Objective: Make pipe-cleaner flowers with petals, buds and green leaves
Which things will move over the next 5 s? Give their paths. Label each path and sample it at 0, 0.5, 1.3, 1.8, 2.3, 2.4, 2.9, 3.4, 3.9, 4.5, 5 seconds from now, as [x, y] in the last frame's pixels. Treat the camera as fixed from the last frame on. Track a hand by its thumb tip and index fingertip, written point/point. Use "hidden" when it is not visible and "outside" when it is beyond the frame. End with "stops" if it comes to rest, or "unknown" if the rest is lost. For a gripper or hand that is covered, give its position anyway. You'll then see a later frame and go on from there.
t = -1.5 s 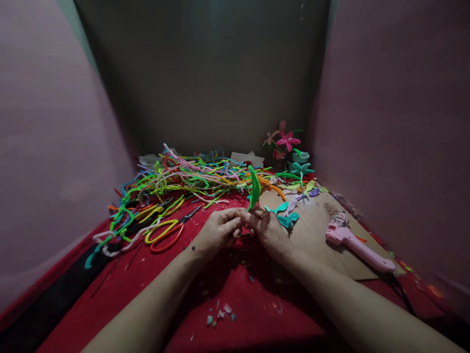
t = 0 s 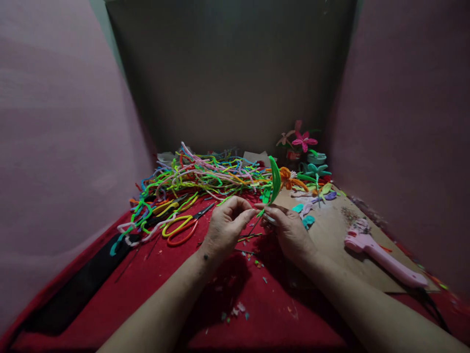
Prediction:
left hand: [256, 210]/[250, 215] [265, 225]/[262, 218] [257, 214]/[257, 221] [260, 215]/[261, 217] [258, 217]/[264, 213] [260, 215]/[265, 215] [257, 223]/[262, 220] [260, 214]/[261, 221] [257, 215]/[258, 223] [259, 219]/[258, 229] [260, 218]/[259, 223]
right hand: [267, 208]/[256, 205] [266, 209]/[256, 207] [260, 211]/[254, 223] [261, 213]/[250, 207] [261, 214]/[253, 217] [262, 212]/[259, 222] [260, 211]/[257, 218] [260, 211]/[252, 218] [259, 212]/[247, 210] [257, 220]/[255, 225] [258, 215]/[251, 213]

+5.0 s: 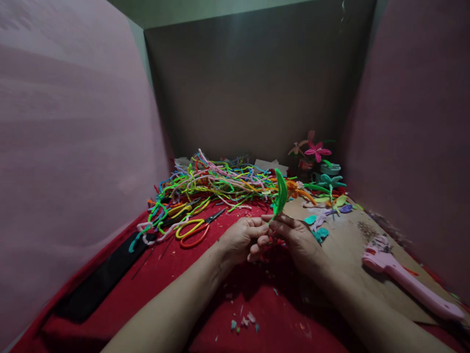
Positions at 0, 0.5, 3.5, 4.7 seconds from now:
left hand: [273, 226]/[272, 232] [268, 232]/[272, 235] [272, 233]/[273, 236] [274, 236]/[273, 244]

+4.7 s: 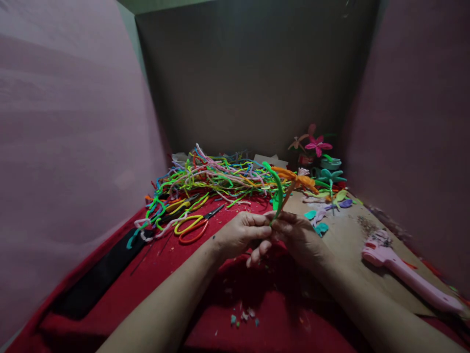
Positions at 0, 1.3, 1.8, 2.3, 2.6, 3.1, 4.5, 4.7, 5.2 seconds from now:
left hand: [274, 231]/[273, 239] [272, 230]/[276, 238] [275, 224]/[272, 235] [274, 221]/[271, 232] [277, 225]/[270, 232] [277, 224]/[271, 232] [277, 226]/[275, 232] [275, 228]/[274, 235] [273, 222]/[269, 229]
right hand: [272, 223]/[267, 217] [272, 219]/[275, 226] [271, 217]/[270, 228] unknown

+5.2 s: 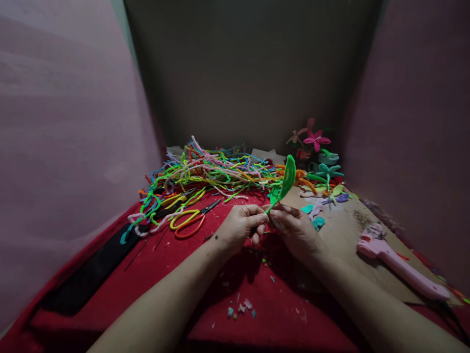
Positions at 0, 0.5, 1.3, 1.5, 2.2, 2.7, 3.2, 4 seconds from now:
orange pipe-cleaner flower with green leaf: [288, 182] [284, 184] [285, 185] [282, 182] [288, 183] [291, 184] [284, 181] [303, 188]
right hand: [271, 213]/[275, 219] [272, 211]/[267, 216] [270, 212]/[269, 215] [271, 212]/[269, 211] [273, 211]/[264, 214] [271, 211]/[271, 213] [272, 211]/[270, 213] unknown

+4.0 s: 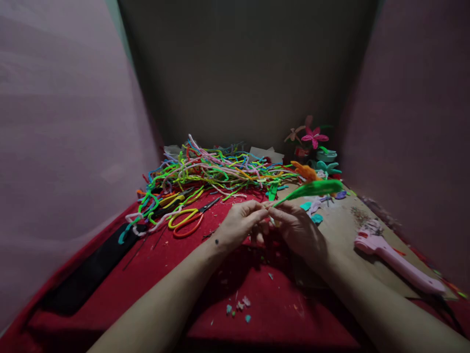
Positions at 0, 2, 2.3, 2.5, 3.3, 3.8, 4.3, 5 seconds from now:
orange pipe-cleaner flower with green leaf: [300, 185] [289, 182] [285, 179] [277, 181] [270, 186] [259, 189] [260, 198] [265, 208]
left hand: [271, 214]/[268, 220] [266, 216]/[266, 222] [269, 214]/[267, 221] [270, 216]/[269, 223] [270, 213]/[261, 214] [263, 216]/[261, 224] [264, 213]/[273, 212] [262, 213]/[261, 221]

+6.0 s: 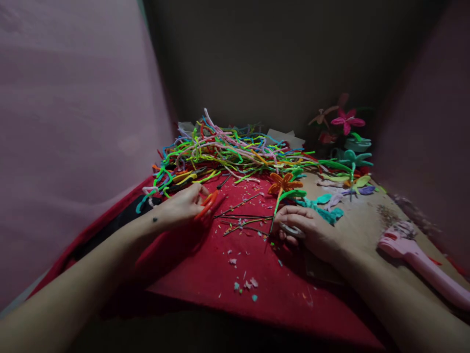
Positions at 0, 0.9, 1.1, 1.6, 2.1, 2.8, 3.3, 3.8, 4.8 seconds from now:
orange pipe-cleaner flower with green leaf: [281, 194] [281, 196] [281, 195] [283, 195] [279, 195] [284, 197] [286, 199] [284, 198] [295, 196]
scissors with orange and yellow handles: [208, 201] [240, 265] [245, 261] [247, 259] [241, 256] hidden hidden [199, 211] [199, 211]
left hand: [214, 211]/[209, 200] [250, 293]/[256, 278] [256, 286]/[260, 269] [260, 268]/[257, 267] [257, 268]/[254, 266] unknown
right hand: [279, 220]/[276, 226] [277, 222]/[276, 222] [278, 222]/[278, 230] [279, 225]/[281, 238] [279, 225]/[271, 233] [282, 218]/[280, 225] [279, 217]/[274, 223] [281, 220]/[280, 230] [281, 220]/[274, 217]

